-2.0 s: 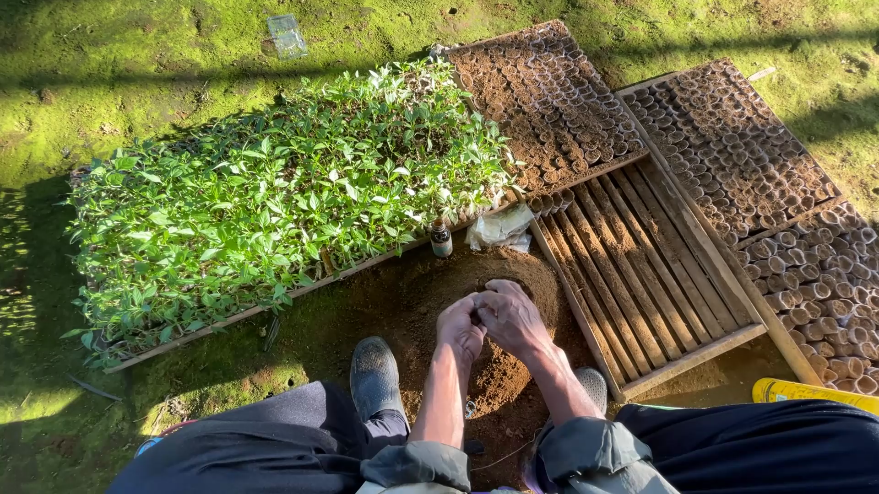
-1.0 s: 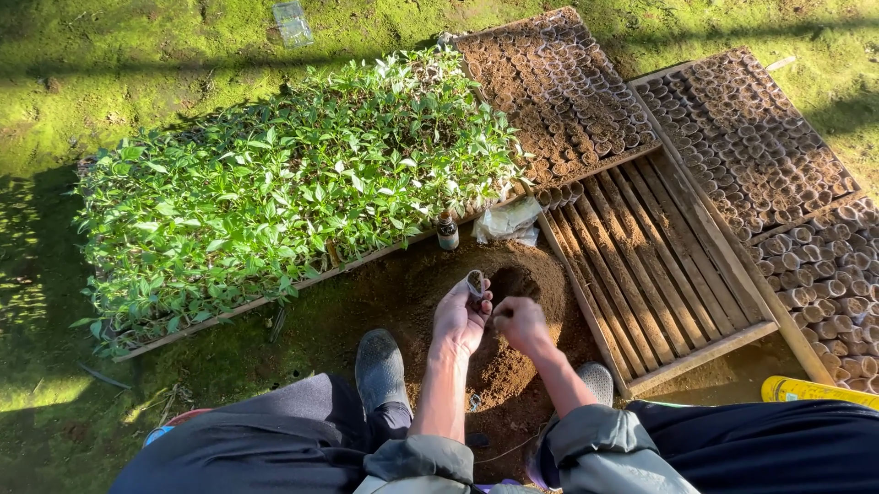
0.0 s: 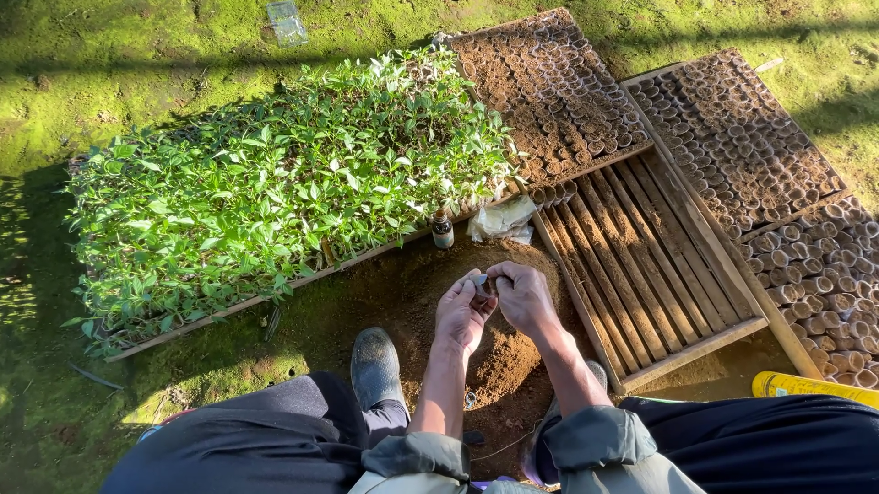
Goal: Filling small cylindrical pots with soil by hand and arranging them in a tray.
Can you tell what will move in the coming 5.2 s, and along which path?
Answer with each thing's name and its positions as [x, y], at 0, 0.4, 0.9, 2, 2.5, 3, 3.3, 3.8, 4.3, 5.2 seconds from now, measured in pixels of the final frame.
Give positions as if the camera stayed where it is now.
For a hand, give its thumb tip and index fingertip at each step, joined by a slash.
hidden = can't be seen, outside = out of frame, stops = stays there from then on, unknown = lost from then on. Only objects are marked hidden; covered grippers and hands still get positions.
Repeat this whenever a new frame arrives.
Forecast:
right hand: [498, 281]/[482, 277] [492, 292]/[483, 284] [489, 299]/[482, 284] [486, 329]/[477, 312] [494, 313]/[491, 305] [488, 280]/[478, 271] [485, 280]/[472, 272] [477, 283]/[483, 274] [482, 336]/[485, 320] [476, 276]/[472, 272]

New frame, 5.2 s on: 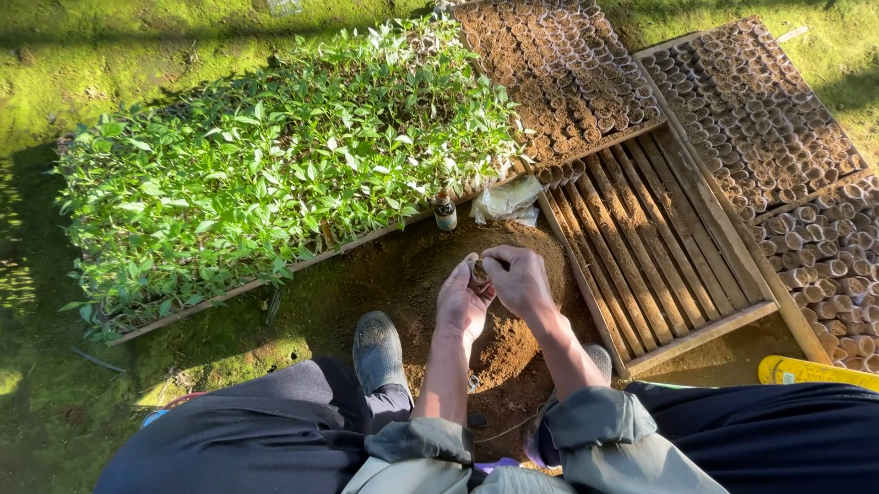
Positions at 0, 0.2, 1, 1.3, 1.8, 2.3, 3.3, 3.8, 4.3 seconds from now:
small cylindrical plastic pot: [479, 272] [481, 274] [469, 273] [472, 272] [475, 271] [481, 269] [601, 213] [604, 170] [597, 165]
left hand: [462, 263]/[472, 255] [464, 263]/[473, 255] [450, 266]/[459, 259] [450, 263]/[460, 257] [458, 260]/[464, 255] [463, 260]/[471, 254] [600, 196]/[592, 199] [612, 191]/[595, 161] [611, 184]/[588, 157]
right hand: [482, 264]/[478, 259] [488, 263]/[485, 254] [489, 288]/[497, 271] [494, 314]/[489, 312] [488, 267]/[486, 258] [491, 256]/[493, 254] [596, 204]/[596, 204] [608, 163]/[609, 163] [596, 156]/[598, 155]

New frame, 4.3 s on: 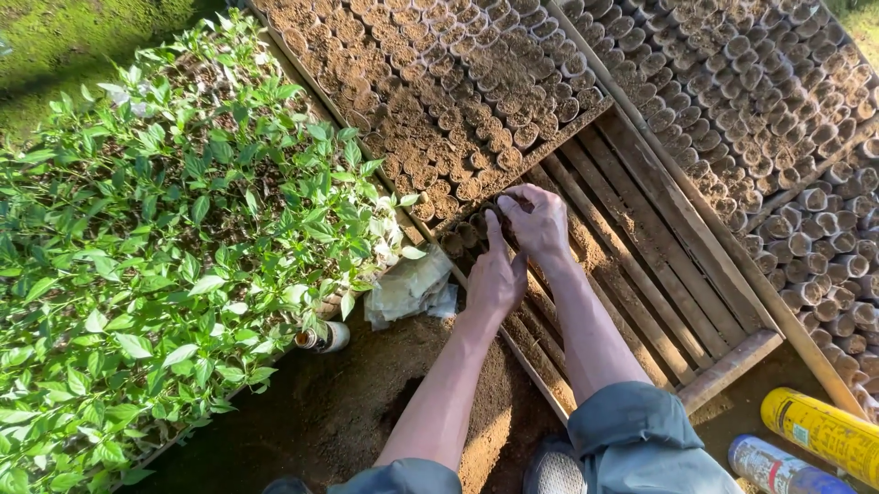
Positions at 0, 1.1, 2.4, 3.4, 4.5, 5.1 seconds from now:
small cylindrical plastic pot: hidden hidden [420, 288] [392, 418] [379, 438] [380, 438]
left hand: [524, 255]/[489, 212] [503, 286]/[477, 241] [370, 367]/[366, 358] [382, 430]/[388, 424] [373, 448]/[378, 446] [371, 452]/[380, 455]
right hand: [502, 198]/[504, 194] [504, 204]/[515, 192] [403, 285]/[404, 285] [409, 425]/[404, 439] [397, 438]/[400, 446] [394, 437]/[396, 434]

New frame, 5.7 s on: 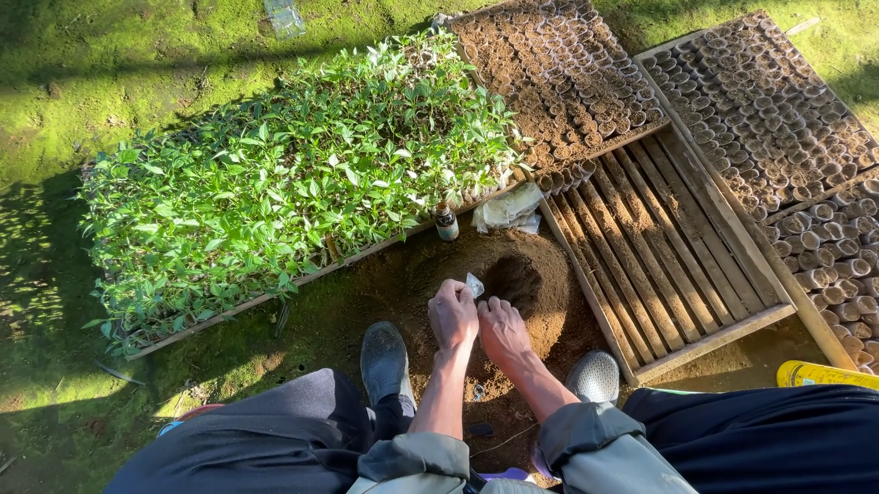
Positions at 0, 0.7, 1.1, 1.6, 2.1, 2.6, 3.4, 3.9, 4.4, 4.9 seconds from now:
small cylindrical plastic pot: [474, 285] [478, 283] [493, 284] [484, 293] [481, 289] [481, 290] [480, 290] [479, 289] [479, 293] [467, 285]
left hand: [464, 293]/[468, 295] [471, 283]/[475, 293] [477, 284]/[481, 289] [474, 281]/[474, 287] [465, 278]/[469, 285] [465, 278]/[472, 283] [464, 281]/[473, 284] [463, 281]/[472, 286] [474, 286]/[473, 284] [453, 278]/[468, 272]
right hand: [488, 322]/[484, 309] [478, 293]/[488, 286] [492, 287]/[495, 284] [482, 299]/[488, 292] [496, 280]/[491, 277] [499, 284]/[489, 277] [501, 291]/[482, 279] [486, 307]/[485, 298] [486, 286]/[482, 281] [493, 327]/[487, 319]

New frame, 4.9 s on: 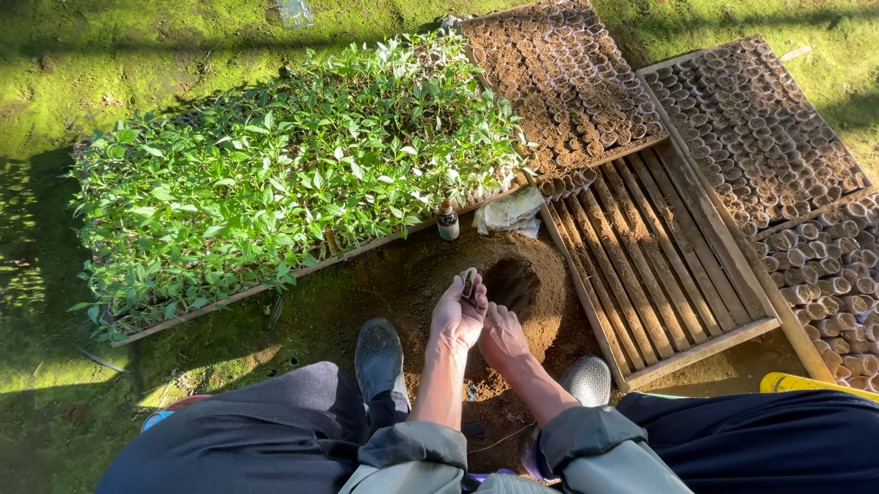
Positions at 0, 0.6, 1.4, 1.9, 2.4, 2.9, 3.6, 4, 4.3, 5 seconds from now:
right hand: [492, 327]/[485, 319] [494, 277]/[491, 272] [482, 279]/[470, 269] [487, 290]/[484, 290] [501, 294]/[501, 278] [496, 328]/[492, 329] [491, 277]/[483, 270] [495, 279]/[483, 274] [495, 285]/[482, 277] [487, 296]/[481, 280]

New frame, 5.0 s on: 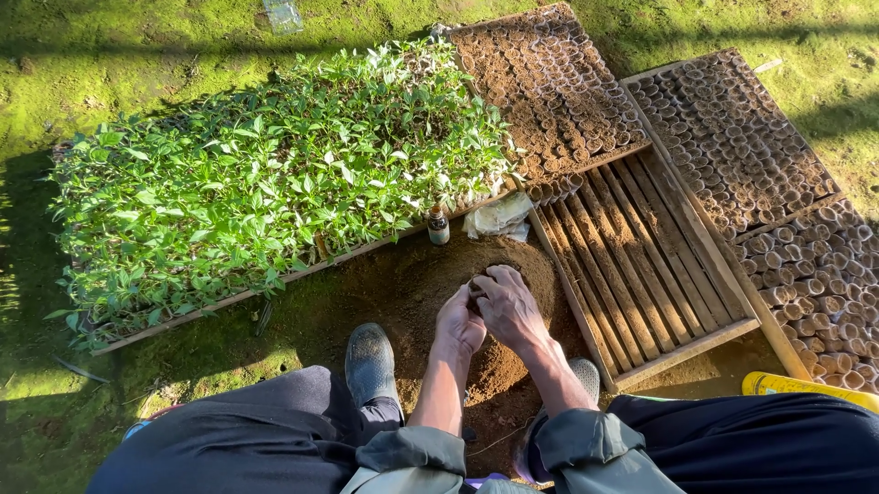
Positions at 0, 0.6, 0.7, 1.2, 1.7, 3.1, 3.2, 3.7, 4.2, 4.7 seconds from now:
left hand: [461, 285]/[472, 284] [450, 287]/[462, 286] [448, 286]/[461, 285] [448, 282]/[463, 279] [457, 279]/[465, 274] [443, 282]/[456, 283] [442, 282]/[457, 283] [445, 282]/[457, 277] stops
right hand: [481, 300]/[475, 284] [483, 321]/[478, 307] [481, 326]/[474, 316] [487, 296]/[488, 293] [486, 281]/[480, 277] [483, 334]/[477, 331] [484, 333]/[479, 333] [488, 302]/[489, 296] [483, 284]/[473, 276] [485, 280]/[484, 268]

